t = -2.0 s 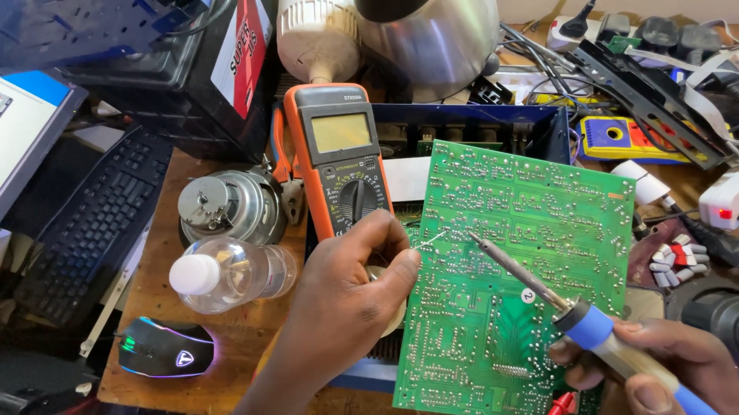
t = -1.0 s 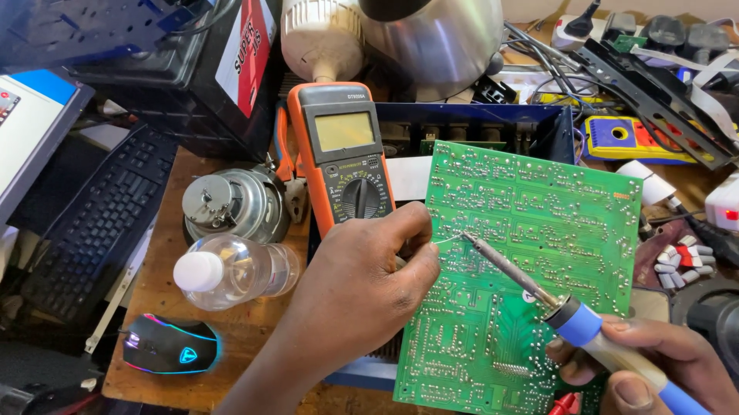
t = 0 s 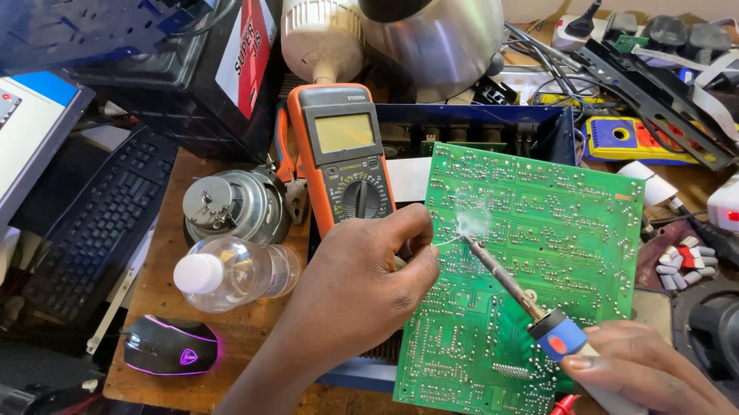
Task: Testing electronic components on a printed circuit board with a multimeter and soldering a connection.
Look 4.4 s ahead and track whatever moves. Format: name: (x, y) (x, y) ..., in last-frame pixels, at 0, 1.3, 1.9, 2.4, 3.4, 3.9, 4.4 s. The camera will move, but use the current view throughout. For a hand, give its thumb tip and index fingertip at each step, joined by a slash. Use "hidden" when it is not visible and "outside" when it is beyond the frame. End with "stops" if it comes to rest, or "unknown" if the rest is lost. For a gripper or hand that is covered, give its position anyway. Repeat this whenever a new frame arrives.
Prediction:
blue and grey soldering iron: (560, 338) (575, 341) (572, 344) (560, 346) (551, 351) (545, 351) (554, 358)
spool of solder wire: (396, 266) (387, 297) stops
left hand: (425, 253)/(412, 268) (418, 250)/(409, 266) (414, 257)/(399, 270) (415, 258)/(400, 272) (419, 257)/(401, 271) (416, 261)/(398, 275) (413, 269)/(402, 279)
right hand: (575, 412)/(570, 361) (608, 414)/(582, 372) (622, 378)/(591, 372) (632, 409)/(595, 366) (587, 408)/(586, 374) (571, 400)/(560, 371) (591, 390)/(589, 378)

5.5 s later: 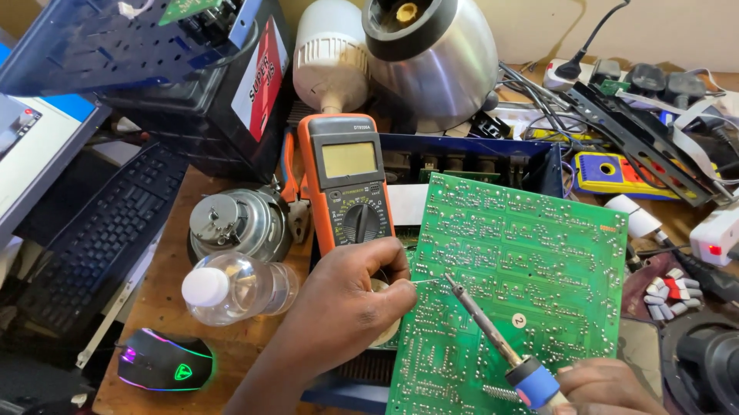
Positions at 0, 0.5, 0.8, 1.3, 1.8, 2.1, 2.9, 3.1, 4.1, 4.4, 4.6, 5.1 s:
blue and grey soldering iron: (535, 384) (534, 381) (534, 382) (539, 377) (539, 380) (541, 380) outside outside outside stops
spool of solder wire: (383, 315) (383, 315) (383, 316) (384, 313) (385, 317) (387, 318) (350, 311) (366, 310) (401, 404) outside outside (650, 253)
left hand: (403, 288)/(389, 299) (400, 288)/(390, 298) (403, 287)/(391, 298) (405, 288)/(391, 299) (404, 289)/(390, 298) (403, 290)/(388, 298) (390, 300)/(379, 309) (402, 307)/(383, 313) (426, 398)/(435, 395) (493, 414)/(510, 387) outside/(515, 373) (431, 370)/(428, 322)
right hand: outside outside outside/(554, 397) outside/(569, 392) outside/(561, 399) outside/(562, 403) outside outside outside outside outside (686, 271)/(697, 243)

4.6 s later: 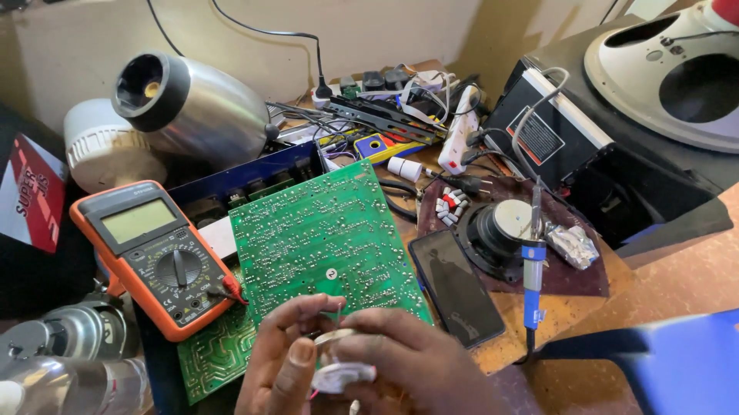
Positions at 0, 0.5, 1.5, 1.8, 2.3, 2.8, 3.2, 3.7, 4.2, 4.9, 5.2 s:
green circuit board: (324, 267) (324, 267) (293, 253) (251, 243) (188, 231) (359, 192) (328, 247) (301, 256) (295, 243) (271, 246) (277, 249)
spool of solder wire: (343, 361) (406, 186) (401, 196) stops
red multimeter probe: (373, 352) (373, 352) (373, 352) (373, 352) (339, 317) (391, 274) (433, 240) (485, 197) (513, 228) (316, 261) (328, 268)
left hand: (306, 350)/(324, 306) (296, 355)/(279, 319) (187, 358)/(227, 290) (219, 376)/(216, 309) (217, 376)/(164, 299) (371, 382)/(321, 308) (271, 322)/(273, 267) (254, 316)/(260, 274) (262, 311)/(261, 276) (246, 318)/(244, 278) (254, 312)/(247, 292)
right hand: (344, 384)/(336, 352) (414, 185)/(416, 166) (396, 252)/(384, 213) (354, 255)/(355, 204) (357, 343)/(339, 345) (374, 290)/(378, 249) (424, 244)/(419, 230) (450, 233)/(435, 209) (526, 276)/(541, 287) (282, 302)/(280, 274) (298, 291)/(292, 276)

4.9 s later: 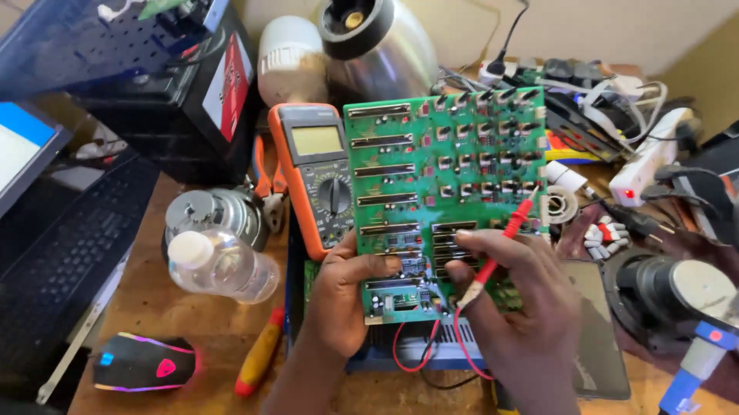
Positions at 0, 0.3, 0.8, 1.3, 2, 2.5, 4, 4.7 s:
green circuit board: (448, 205) (444, 210) (444, 212) (448, 210) (454, 213) (456, 219) (444, 223) (443, 219)
red multimeter probe: (503, 240) (487, 244) (596, 242) (652, 243) (648, 231) (638, 239) outside (731, 234)
left hand: (396, 263)/(398, 225) (394, 260)/(386, 238) (394, 265)/(388, 228) (393, 265)/(389, 227) (396, 271)/(391, 228) (396, 270)/(389, 227) (396, 275)/(394, 233) (392, 275)/(391, 234)
right hand: (452, 266)/(465, 237) (468, 262)/(470, 245) (554, 271)/(564, 253) (577, 256)/(588, 247) (585, 219)/(553, 201) (553, 227)/(545, 199) (621, 227)/(597, 216) (593, 226)/(582, 217)

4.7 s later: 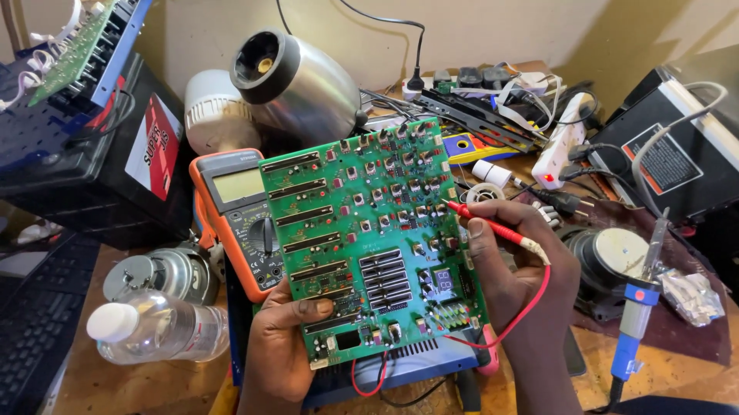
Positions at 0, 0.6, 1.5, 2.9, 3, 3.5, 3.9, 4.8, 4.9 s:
green circuit board: (369, 240) (368, 241) (371, 244) (381, 252) stops
left hand: (327, 305)/(324, 264) (330, 304)/(328, 261) (329, 304)/(328, 264) (331, 303)/(336, 270) (332, 302)/(335, 268) (332, 307)/(338, 269) (333, 308)/(337, 268) (333, 305)/(339, 268) (330, 304)/(343, 264)

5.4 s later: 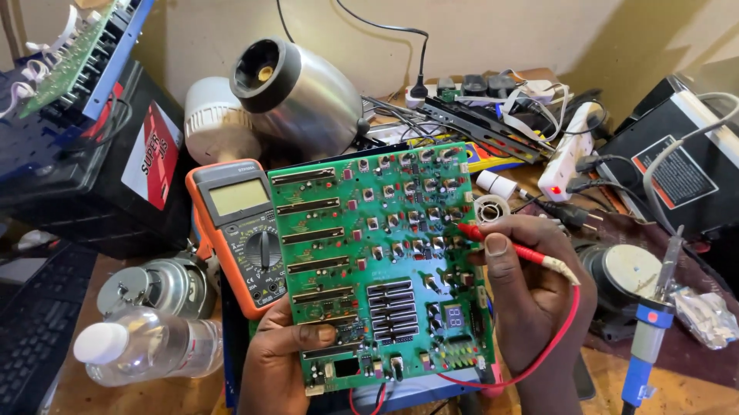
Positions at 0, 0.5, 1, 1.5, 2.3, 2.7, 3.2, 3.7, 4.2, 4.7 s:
red multimeter probe: (514, 248) (519, 247) (520, 243) (519, 235) (522, 248) (518, 248) (524, 250) stops

